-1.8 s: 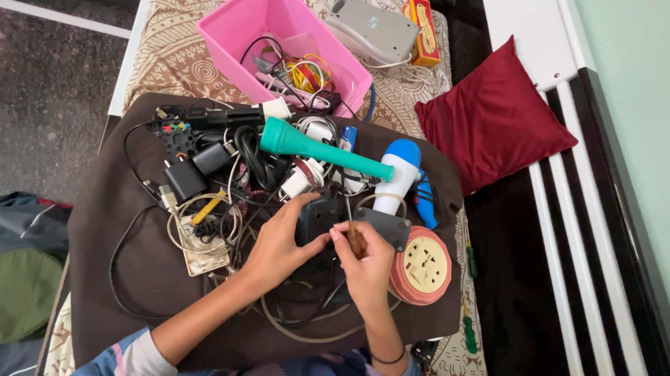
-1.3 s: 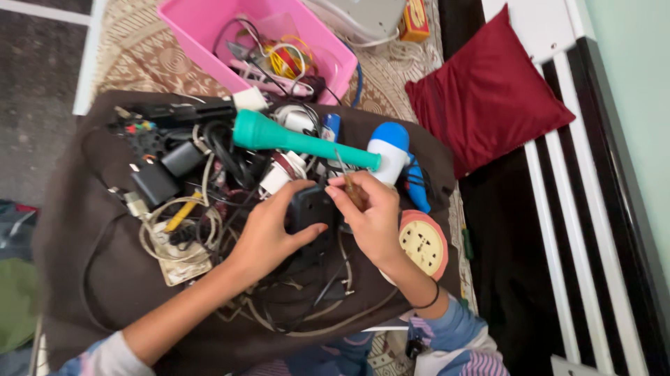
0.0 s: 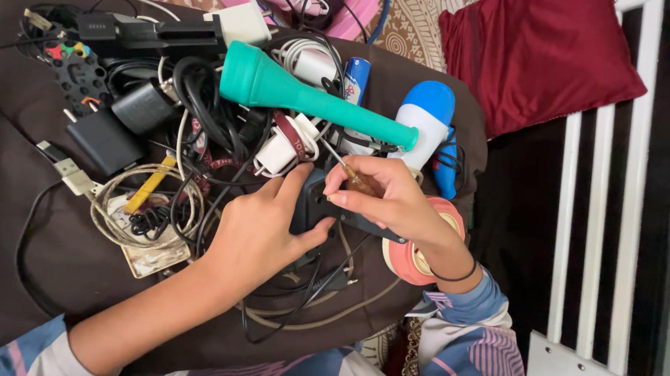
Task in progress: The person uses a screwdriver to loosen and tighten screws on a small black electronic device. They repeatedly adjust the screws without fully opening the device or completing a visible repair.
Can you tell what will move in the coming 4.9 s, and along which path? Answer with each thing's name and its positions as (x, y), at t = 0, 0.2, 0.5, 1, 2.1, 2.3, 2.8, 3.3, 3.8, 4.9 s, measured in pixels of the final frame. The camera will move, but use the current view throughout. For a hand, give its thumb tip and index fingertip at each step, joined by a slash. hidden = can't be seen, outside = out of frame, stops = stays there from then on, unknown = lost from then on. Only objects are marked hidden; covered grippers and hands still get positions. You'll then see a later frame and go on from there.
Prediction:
amber-handled screwdriver: (355, 179) (353, 180) (350, 177) (350, 176) (363, 167) (367, 157) (407, 228) (390, 231) (399, 245) (374, 231)
left hand: (326, 227)/(304, 165) (328, 227)/(303, 162) (329, 227)/(301, 163) (329, 225)/(303, 166) (331, 224)/(317, 167) stops
right hand: (338, 197)/(332, 190) (337, 200)/(332, 194) (330, 200)/(327, 193) (330, 196)/(329, 192) (348, 188)/(347, 164) (381, 179)/(381, 145) (427, 220)/(436, 214) (403, 226)/(418, 225) (412, 258)/(437, 254) (391, 249)/(404, 252)

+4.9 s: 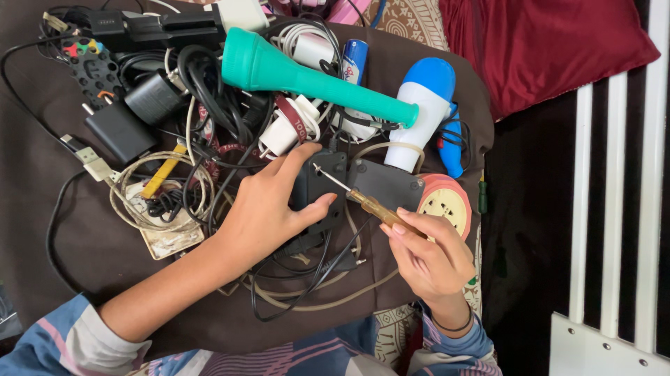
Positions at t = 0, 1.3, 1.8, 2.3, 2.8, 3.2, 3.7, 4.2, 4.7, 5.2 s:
small silver screw: (316, 167) (316, 168) (317, 167) (318, 168) (318, 168) (326, 177) (326, 180) (322, 177) hidden hidden
left hand: (331, 200)/(315, 143) (330, 201)/(315, 145) (330, 201)/(316, 144) (332, 201)/(316, 145) (333, 202)/(316, 145) (335, 203)/(323, 147) (332, 206)/(320, 151) (333, 203)/(320, 145) (331, 204)/(336, 147) (330, 201)/(331, 147)
right hand: (389, 223)/(401, 223) (386, 229)/(398, 229) (376, 235)/(393, 233) (385, 233)/(395, 236) (382, 229)/(392, 229) (393, 237)/(405, 227) (393, 224)/(415, 208) (388, 221)/(410, 199) (390, 222)/(408, 213) (390, 219)/(407, 212)

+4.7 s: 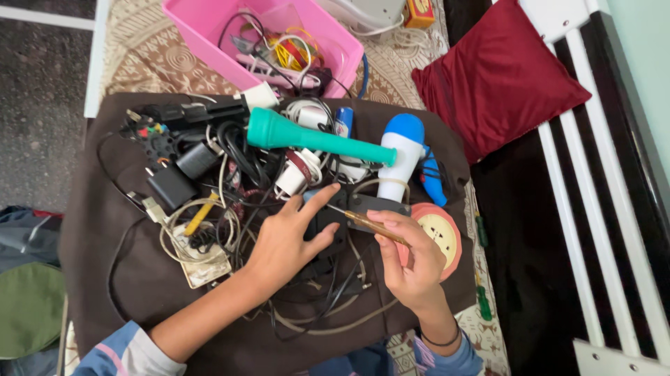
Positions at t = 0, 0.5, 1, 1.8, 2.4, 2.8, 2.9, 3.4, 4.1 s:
amber-handled screwdriver: (367, 225) (367, 220) (367, 222) (360, 225) (359, 215) (357, 216) (360, 213) (363, 217) (361, 221)
left hand: (336, 228)/(334, 181) (335, 225)/(330, 183) (335, 225)/(329, 182) (335, 226)/(313, 168) (335, 227)/(321, 181) stops
right hand: (381, 232)/(391, 219) (381, 230)/(391, 219) (383, 234)/(391, 224) (373, 250)/(394, 233) (390, 236)/(393, 215) (380, 232)/(390, 224) (388, 232)/(392, 218) (387, 225)/(396, 217) (384, 237)/(400, 228)

